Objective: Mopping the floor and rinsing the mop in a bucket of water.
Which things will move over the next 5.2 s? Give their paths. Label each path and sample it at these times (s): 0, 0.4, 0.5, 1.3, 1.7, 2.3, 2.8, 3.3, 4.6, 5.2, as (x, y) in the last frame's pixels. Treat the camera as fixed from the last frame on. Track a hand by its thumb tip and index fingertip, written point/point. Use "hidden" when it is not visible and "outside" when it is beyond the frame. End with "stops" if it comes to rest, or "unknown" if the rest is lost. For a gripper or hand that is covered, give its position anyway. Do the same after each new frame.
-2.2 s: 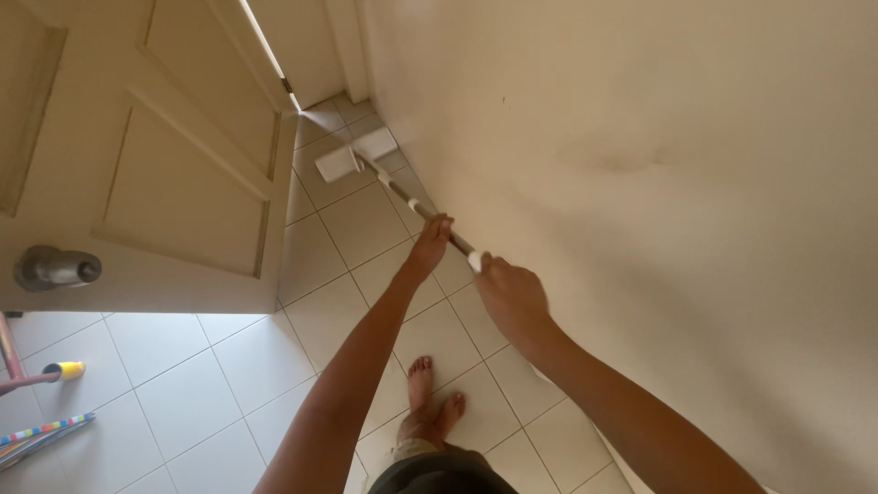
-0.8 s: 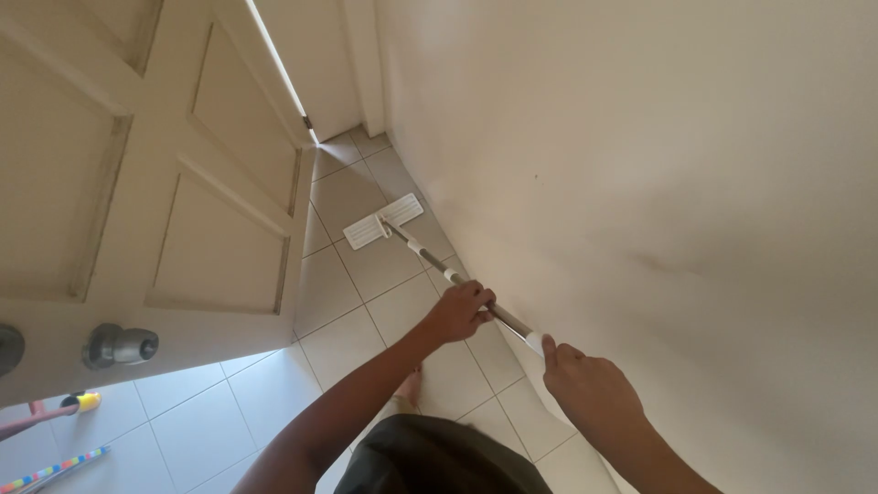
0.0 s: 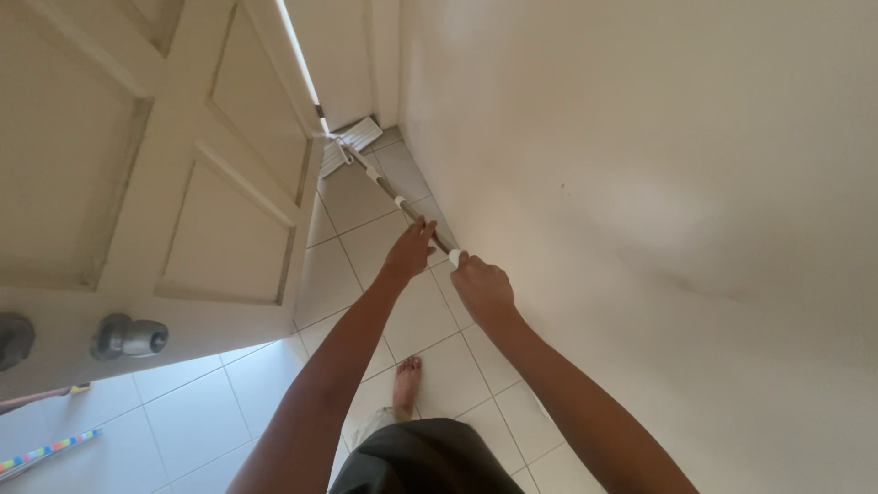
white flat mop with metal pole: (399, 202) (424, 255) (437, 268) (424, 227) (441, 251) (408, 232) (487, 311) (550, 382) (619, 468) (573, 406)
left hand: (434, 250)/(433, 221) (465, 282)/(464, 272) (477, 290)/(476, 291) (447, 260)/(448, 247) (472, 287)/(472, 276) (430, 271)/(437, 261) (514, 346)/(512, 337) (584, 431)/(579, 421) outside (631, 443)/(616, 433)
right hand: (471, 280)/(472, 272) (511, 335)/(529, 339) (536, 339)/(562, 354) (478, 309)/(484, 307) (524, 346)/(521, 320) (458, 321)/(468, 315) (578, 427)/(578, 408) outside outside outside

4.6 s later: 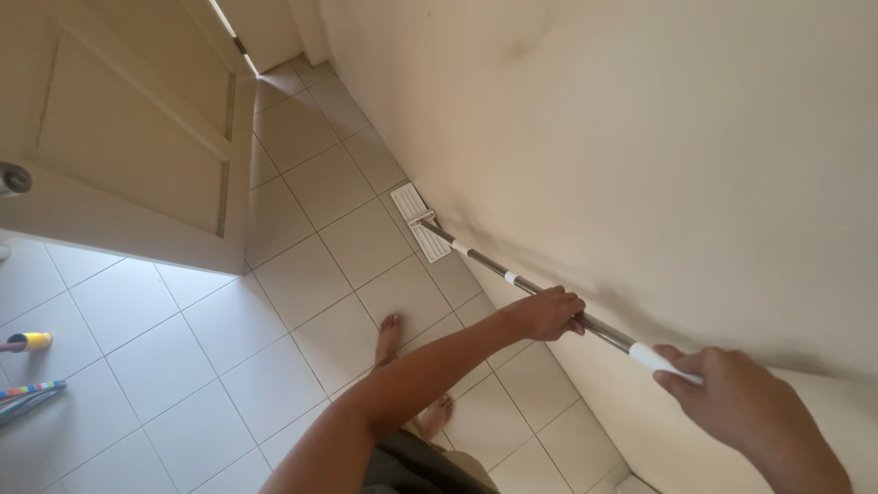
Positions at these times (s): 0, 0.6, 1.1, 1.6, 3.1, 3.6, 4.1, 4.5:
white flat mop with metal pole: (510, 277) (461, 226) (331, 166) (380, 240) (467, 352) (470, 337) (392, 264) (446, 404)
left hand: (583, 335)/(572, 321) (532, 267)/(519, 263) (377, 213)/(374, 196) (435, 261)/(434, 251) (520, 384)/(523, 384) (524, 369)/(527, 366) (427, 292)/(429, 288) (526, 432)/(520, 421)
right hand: (663, 378)/(666, 361) (583, 296)/(586, 277) (388, 233)/(395, 228) (488, 295)/(498, 303) outside/(606, 469) (603, 467)/(608, 442) (462, 368)/(467, 350) outside/(616, 491)

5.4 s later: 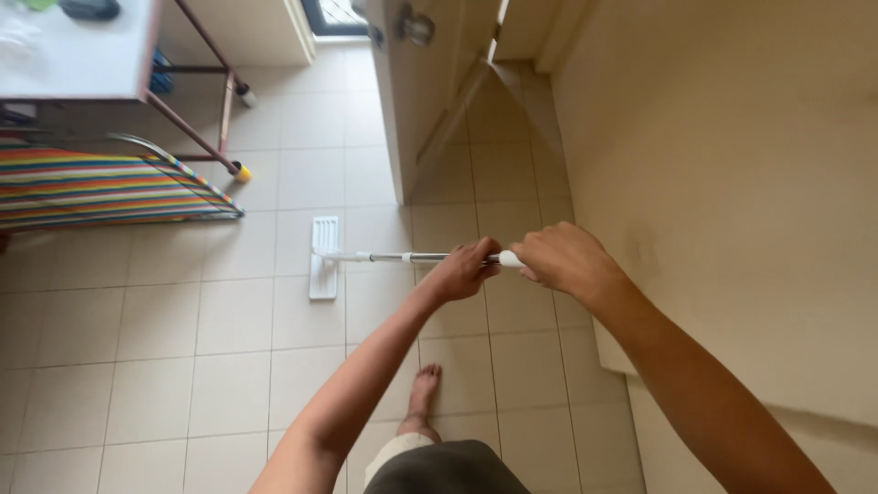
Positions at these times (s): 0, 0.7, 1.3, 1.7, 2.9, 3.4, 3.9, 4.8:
white flat mop with metal pole: (407, 258) (322, 162) (336, 129) (365, 53) (466, 142) (453, 138) (425, 167) (404, 185)
cream panelled door: (428, 75) outside outside outside (630, 10) (641, 12) (615, 58) (615, 58)
left hand: (497, 268)/(493, 255) (327, 75)/(309, 63) (343, 34)/(331, 24) (385, 40)/(373, 28) (553, 109)/(550, 95) (526, 101)/(520, 94) (477, 147)/(474, 144) (370, 239)/(379, 243)
right hand: (527, 273)/(527, 264) (382, 74)/(374, 44) (373, 11)/outside (412, 42)/(414, 30) (618, 98)/(624, 72) (665, 93)/(663, 67) outside (427, 183)/(424, 186)

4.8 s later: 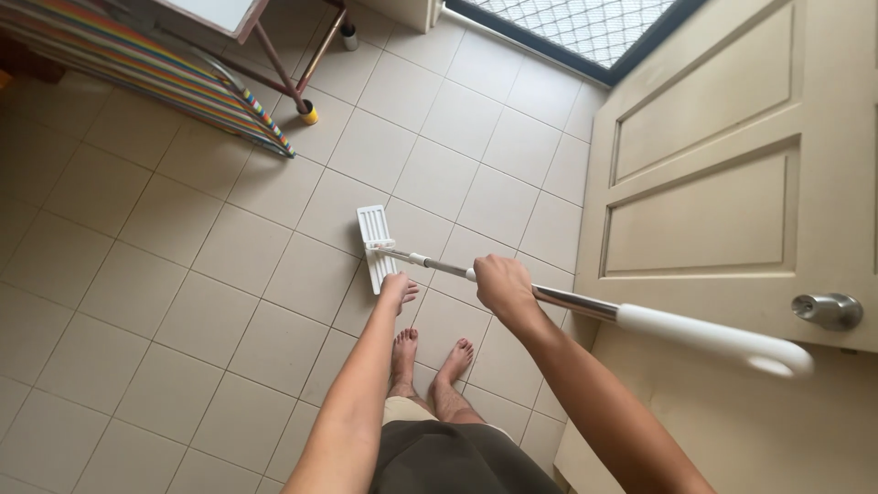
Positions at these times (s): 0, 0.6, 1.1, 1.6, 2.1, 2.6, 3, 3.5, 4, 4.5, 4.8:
white flat mop with metal pole: (466, 273) (443, 290) (424, 292) (400, 277) (275, 208) (296, 190) (328, 179) (308, 139) (290, 121) (278, 105) (284, 116)
rainbow-striped folding chair: (151, 69) (151, 69) (151, 69) (151, 69) (151, 69) (151, 69) (151, 69) (151, 69) (83, 32) (96, 29) (95, 27)
left hand: (404, 270)/(410, 276) (418, 268)/(414, 263) (423, 279)/(425, 277) (398, 274)/(399, 275) (288, 226)/(280, 207) (240, 175)/(241, 161) (241, 139)/(246, 132) (211, 89)/(213, 84) (225, 84)/(231, 79) (224, 83)/(227, 73) (216, 93)/(219, 74)
right hand: (490, 284)/(485, 284) (461, 310)/(458, 312) (441, 305)/(443, 306) (436, 294)/(435, 295) (300, 215)/(301, 215) (334, 198)/(346, 201) (359, 190)/(373, 192) (340, 147)/(354, 152) (315, 127)/(329, 133) (307, 114)/(319, 119) (314, 127)/(325, 132)

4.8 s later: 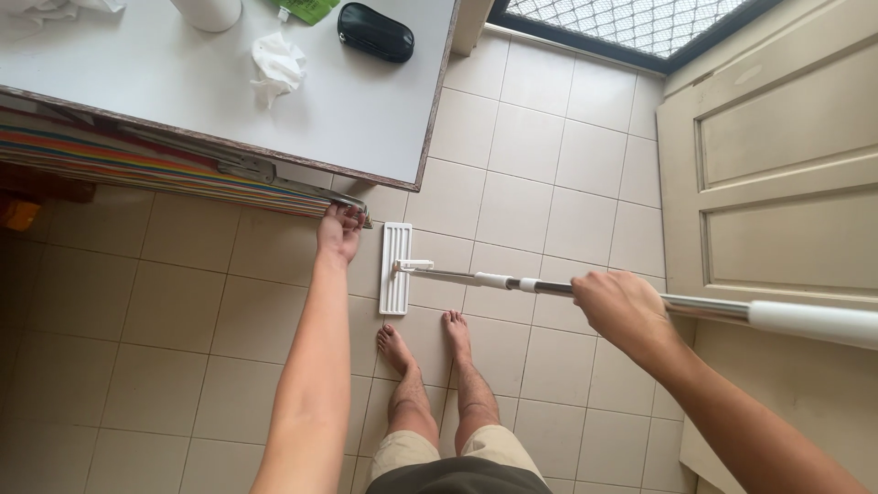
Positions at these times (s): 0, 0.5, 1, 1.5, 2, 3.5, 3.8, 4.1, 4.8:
white flat mop with metal pole: (527, 285) (516, 303) (397, 288) (483, 295) (348, 275) (337, 271) (252, 258) (228, 256) (352, 264)
rainbow-striped folding chair: (178, 165) (145, 164) (142, 164) (148, 161) (159, 167) (165, 164) (159, 169) (160, 165) (151, 162)
left hand: (351, 221)/(343, 196) (328, 233)/(320, 194) (328, 227)/(322, 192) (330, 232)/(325, 198) (325, 231)/(324, 197) (333, 231)/(330, 198) stops
right hand: (581, 302)/(593, 304) (566, 328)/(564, 305) (441, 310)/(437, 299) (530, 319)/(530, 303) (374, 287)/(374, 284) (459, 301)/(454, 278) (372, 293)/(375, 278) (343, 294)/(348, 278) (486, 298)/(488, 283)

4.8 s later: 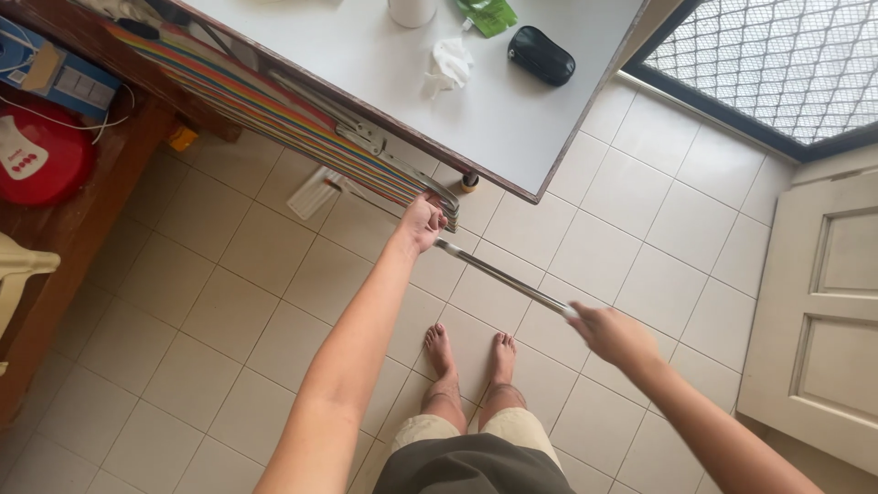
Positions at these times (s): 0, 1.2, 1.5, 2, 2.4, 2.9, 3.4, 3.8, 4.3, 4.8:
white flat mop with metal pole: (451, 250) (505, 279) (451, 259) (437, 261) (514, 305) (472, 279) (611, 350) (578, 330) (612, 367) (568, 331)
left hand: (437, 216)/(441, 189) (438, 219)/(437, 189) (436, 218)/(433, 188) (429, 219)/(429, 188) (432, 221)/(432, 199) (435, 223)/(437, 197) (439, 220)/(439, 202) (439, 220)/(439, 207) stops
right hand: (569, 317)/(572, 305) (623, 362)/(625, 344) (515, 320)/(525, 317) (469, 299)/(464, 276) (602, 368)/(590, 342) (491, 298)/(490, 293) (630, 367)/(624, 350) (590, 351)/(587, 326) (640, 387)/(623, 361) (584, 346)/(576, 324)

